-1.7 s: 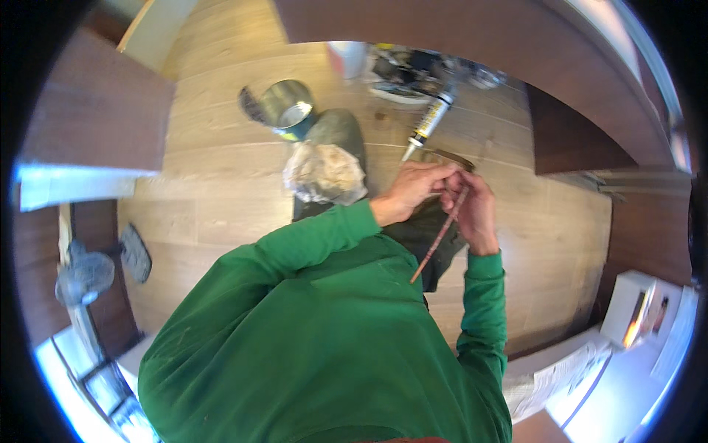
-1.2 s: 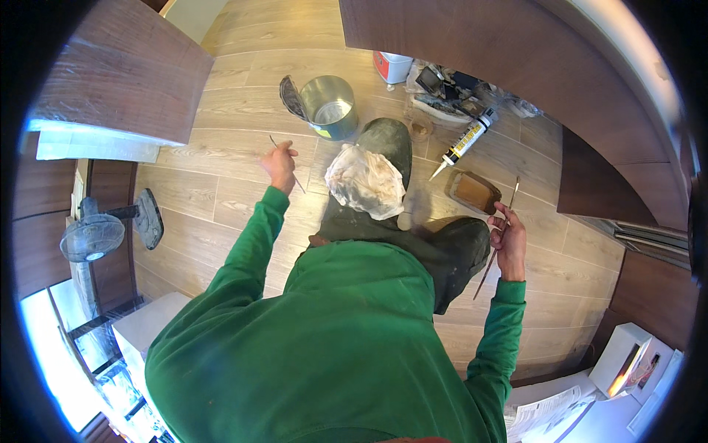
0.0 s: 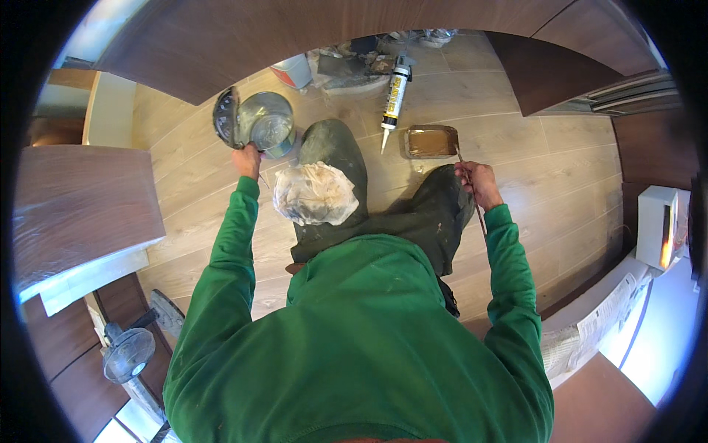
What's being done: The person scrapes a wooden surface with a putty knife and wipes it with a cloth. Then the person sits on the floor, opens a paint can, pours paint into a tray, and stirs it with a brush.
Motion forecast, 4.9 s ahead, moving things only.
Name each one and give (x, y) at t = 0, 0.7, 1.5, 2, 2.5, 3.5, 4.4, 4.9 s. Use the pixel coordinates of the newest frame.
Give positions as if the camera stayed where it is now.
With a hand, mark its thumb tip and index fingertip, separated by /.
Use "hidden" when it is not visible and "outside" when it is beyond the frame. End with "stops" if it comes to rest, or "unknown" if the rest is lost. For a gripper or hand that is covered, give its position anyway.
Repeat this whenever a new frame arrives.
metal can with yellow label and hinged lid: (267, 124) (314, 100) (400, 104) (421, 109) (426, 114) stops
long red-handled brush: (472, 194) (443, 170) (430, 141) (454, 168) (458, 169) (455, 169) stops
small thin brush: hidden hidden (351, 80) (382, 77) hidden hidden hidden hidden
left hand: (251, 143)/(256, 148) (281, 99)/(273, 100) (402, 86)/(393, 81) (434, 89)/(427, 84) (443, 92)/(438, 87) stops
right hand: (465, 164)/(456, 164) (432, 146)/(427, 149) (418, 123)/(416, 127) (416, 128)/(420, 130) (421, 129)/(420, 128) stops

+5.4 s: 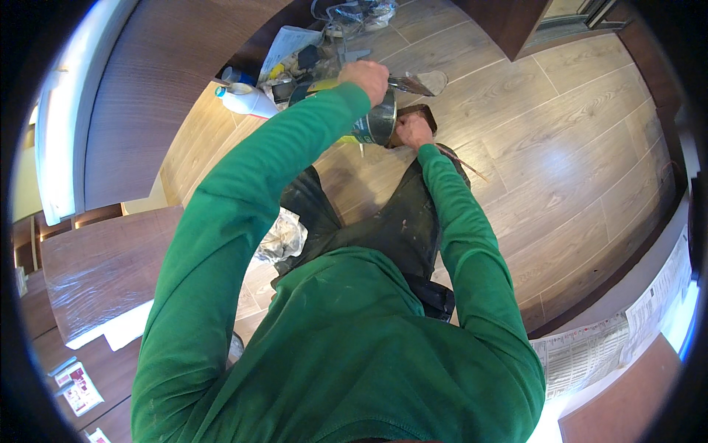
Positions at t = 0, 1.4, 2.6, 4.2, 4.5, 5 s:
metal can with yellow label and hinged lid: (368, 116) (333, 121) (252, 154) (272, 141) stops
long red-handled brush: (449, 155) (441, 155) (459, 126) (460, 135) (456, 129) (457, 136)
small tray of brown paint: (412, 125) (400, 135) (412, 122) stops
left hand: (375, 85)/(373, 80) (319, 92)/(307, 92) (227, 162)/(225, 163) (253, 154)/(255, 155) (243, 159)/(249, 158) (227, 143)/(222, 139)
right hand: (397, 123)/(397, 120) (384, 131)/(394, 130) (409, 112)/(425, 111) (406, 120)/(413, 118) (403, 114)/(414, 113) (409, 118)/(404, 119)

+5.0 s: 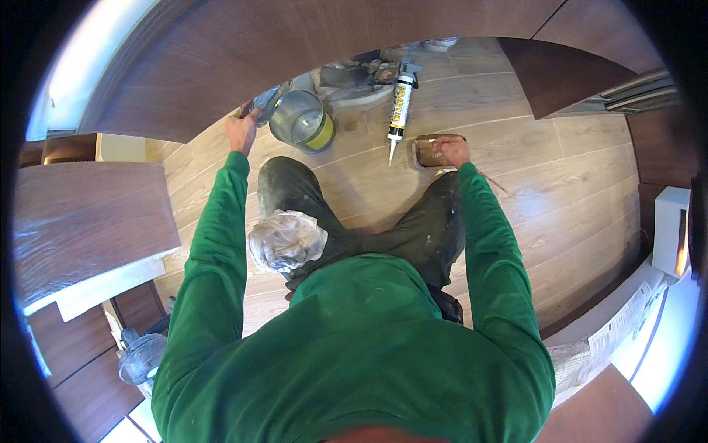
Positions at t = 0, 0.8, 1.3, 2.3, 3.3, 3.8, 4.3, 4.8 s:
metal can with yellow label and hinged lid: (301, 121) (312, 131) (304, 123) stops
long red-handled brush: (478, 172) (455, 161) (449, 154) (449, 147) (460, 151) (494, 178) (469, 145) (459, 119)
small thin brush: hidden hidden hidden (258, 178) (341, 187) (374, 198) hidden hidden
stained white cloth: (287, 240) (287, 240) (287, 240) (287, 240) (383, 180) (419, 176) (416, 180) (399, 172)
small tray of brown paint: (438, 152) (438, 151) (438, 151) (437, 152) (437, 152) (457, 139) (459, 125) (445, 102)
left hand: (259, 110)/(252, 104) (341, 147)/(323, 130) (307, 141)/(311, 128) (266, 182)/(267, 187) (386, 183)/(382, 171) (411, 191)/(397, 168) (413, 199)/(424, 180) (382, 160)/(382, 164)
right hand: (439, 144)/(434, 143) (434, 145)/(436, 146) (439, 138)/(435, 145) (442, 142)/(443, 146) (457, 149)/(466, 153) (470, 148)/(474, 151) (464, 139)/(467, 144) (453, 115)/(458, 120)

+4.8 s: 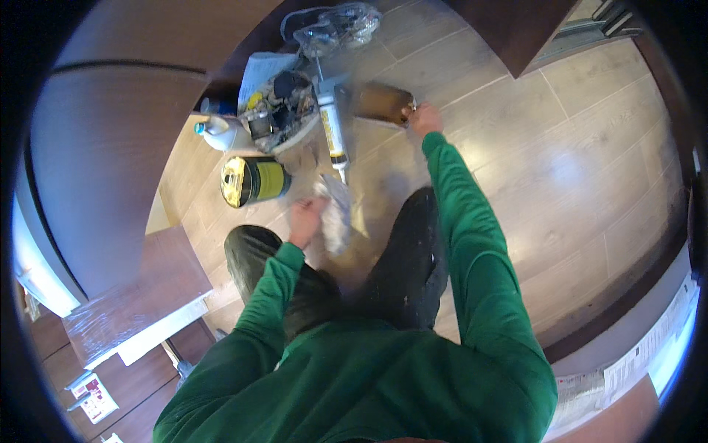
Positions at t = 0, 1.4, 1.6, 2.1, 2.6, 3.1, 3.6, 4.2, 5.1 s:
long red-handled brush: (418, 111) (494, 193) (476, 179) (484, 232) (384, 318) (371, 323) hidden hidden (331, 296)
small thin brush: hidden (250, 283) (254, 302) (274, 298) (306, 290) (309, 301) (312, 310) (300, 296) hidden
stained white cloth: (334, 213) (439, 159) (424, 164) (455, 236) (304, 295) (279, 286) (260, 289) (234, 289) (255, 254)
left hand: (321, 200)/(326, 202) (257, 253)/(262, 251) (256, 271)/(261, 269) (268, 262)/(276, 257) (308, 275)/(329, 276) (287, 277)/(300, 269) (268, 240)/(289, 229) (238, 236)/(262, 215) (274, 229)/(277, 225)
right hand: (408, 110)/(419, 112) (448, 164)/(456, 144) (429, 160)/(437, 148) (467, 234)/(464, 202) (328, 304)/(326, 284) (319, 293)/(303, 255) (291, 301)/(281, 262) (266, 295)/(255, 261) (313, 280)/(308, 264)

